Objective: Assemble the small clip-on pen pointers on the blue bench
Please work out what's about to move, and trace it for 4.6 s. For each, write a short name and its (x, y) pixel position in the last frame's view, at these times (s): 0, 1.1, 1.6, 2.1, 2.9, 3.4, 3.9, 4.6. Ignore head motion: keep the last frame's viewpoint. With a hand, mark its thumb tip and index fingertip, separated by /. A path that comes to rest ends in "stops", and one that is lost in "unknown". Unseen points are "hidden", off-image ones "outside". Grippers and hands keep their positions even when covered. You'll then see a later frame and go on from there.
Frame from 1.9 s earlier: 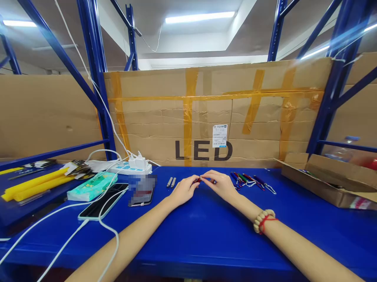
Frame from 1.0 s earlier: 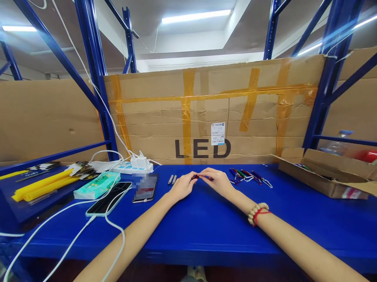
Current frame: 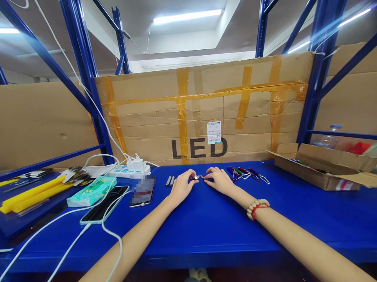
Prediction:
right hand: (205, 180)/(203, 180) (205, 178)/(205, 180) (199, 175)/(195, 176) (198, 176)/(196, 178) (209, 177)/(210, 175) (211, 179)/(210, 177) (209, 179)/(208, 179) (207, 181)/(206, 179)

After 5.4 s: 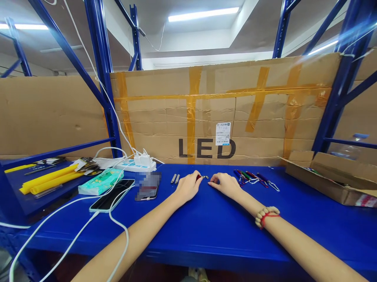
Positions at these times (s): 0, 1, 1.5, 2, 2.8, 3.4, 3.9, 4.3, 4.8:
red pen pointer barrel: (199, 177) hidden hidden hidden (189, 171) (197, 175) (200, 179) (205, 186) (202, 182)
small silver pointer tip: hidden hidden hidden hidden hidden hidden (202, 177) (208, 185) (207, 182)
left hand: (201, 178)/(201, 178) (174, 171)/(168, 170) (176, 173)/(167, 170) (175, 172)/(163, 168) (194, 171)/(194, 176) (201, 175)/(202, 179) (202, 179)/(204, 185) (207, 186)/(207, 192) (205, 183)/(207, 185)
right hand: (210, 182)/(212, 183) (212, 183)/(211, 184) (212, 183)/(211, 184) (211, 182)/(211, 183) (210, 176)/(209, 176) (208, 171)/(209, 172) (203, 176)/(203, 177) (208, 184)/(209, 185) (205, 180)/(206, 182)

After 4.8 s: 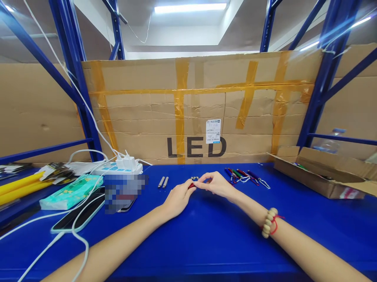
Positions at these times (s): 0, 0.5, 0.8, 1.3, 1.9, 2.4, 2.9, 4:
red pen pointer barrel: (191, 186) (190, 184) (192, 187) (193, 191) (191, 188) (191, 189) (188, 179) (191, 177)
small silver pointer tip: (196, 185) (195, 183) (197, 187) (198, 191) (194, 187) (194, 188) (190, 178) (192, 176)
left hand: (194, 187)/(196, 188) (194, 185)/(196, 184) (197, 189)/(200, 189) (197, 191)/(201, 194) (194, 190)/(198, 188) (193, 190)/(196, 189) (190, 181)/(193, 180) (191, 179)/(196, 177)
right hand: (194, 184)/(195, 185) (195, 184)/(195, 181) (197, 188)/(197, 185) (197, 191)/(199, 190) (195, 187)/(198, 190) (194, 188)/(199, 190) (188, 176)/(194, 179) (191, 175)/(197, 175)

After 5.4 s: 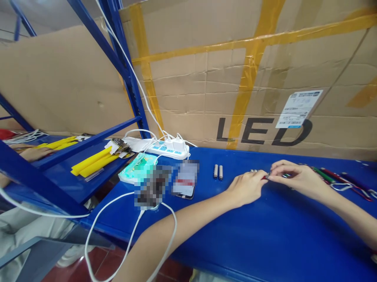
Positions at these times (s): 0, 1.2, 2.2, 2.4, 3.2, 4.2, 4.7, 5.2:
red pen pointer barrel: (265, 178) (261, 181) (252, 168) (252, 168) (263, 174) (266, 177) (264, 175) (267, 179)
small silver pointer tip: (267, 177) hidden hidden hidden hidden (275, 177) (270, 174) (280, 178)
left hand: (266, 181)/(268, 179) (262, 183)/(267, 183) (257, 169)/(259, 172) (257, 167)/(258, 170) (268, 176)/(269, 178) (269, 180)/(274, 180) (266, 177)/(272, 177) (272, 181)/(275, 182)
right hand: (270, 178)/(272, 179) (265, 183)/(267, 184) (281, 165)/(285, 168) (281, 175)/(284, 177) (273, 174)/(271, 174) (278, 177)/(276, 177) (273, 175)/(272, 179) (280, 183)/(280, 186)

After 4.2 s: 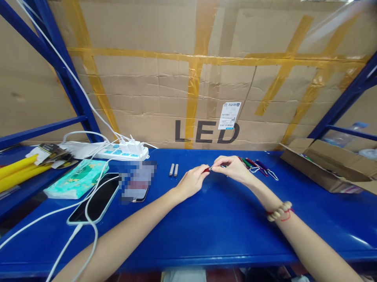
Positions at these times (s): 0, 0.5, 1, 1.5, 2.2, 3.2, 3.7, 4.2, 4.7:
red pen pointer barrel: (206, 170) (204, 168) (207, 171) (204, 167) (206, 169) (204, 166) (215, 171) (210, 168) (210, 169)
left hand: (207, 172)/(211, 171) (205, 170)/(210, 170) (210, 172)/(213, 172) (207, 169)/(206, 168) (209, 171)/(207, 170) (205, 168)/(202, 166) (215, 174)/(212, 169) (210, 171)/(210, 170) (211, 170)/(215, 170)
right hand: (211, 169)/(213, 169) (208, 167)/(210, 171) (212, 173)/(215, 175) (227, 180)/(224, 183) (221, 175)/(222, 178) unknown

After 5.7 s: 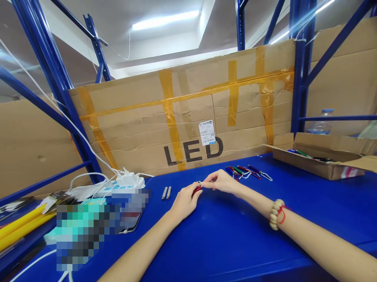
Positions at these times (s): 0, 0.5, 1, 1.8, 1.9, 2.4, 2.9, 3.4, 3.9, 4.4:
red pen pointer barrel: (197, 189) (197, 189) (200, 190) (195, 185) (192, 184) (189, 182) (192, 185) (195, 186) (190, 183) (183, 182)
left hand: (200, 190)/(204, 188) (200, 189)/(205, 188) (200, 191)/(205, 189) (198, 186)/(201, 183) (194, 184)/(197, 182) (192, 181)/(191, 180) (195, 184)/(195, 182) (197, 186)/(197, 182) (193, 182)/(192, 181) (190, 178)/(187, 179)
right hand: (200, 186)/(202, 187) (200, 188)/(204, 190) (200, 191)/(206, 194) (200, 181)/(204, 185) (205, 181)/(207, 182) (210, 184)/(209, 182) (202, 190)/(198, 186) (202, 189)/(202, 188) (206, 181)/(206, 180) (215, 180)/(213, 178)

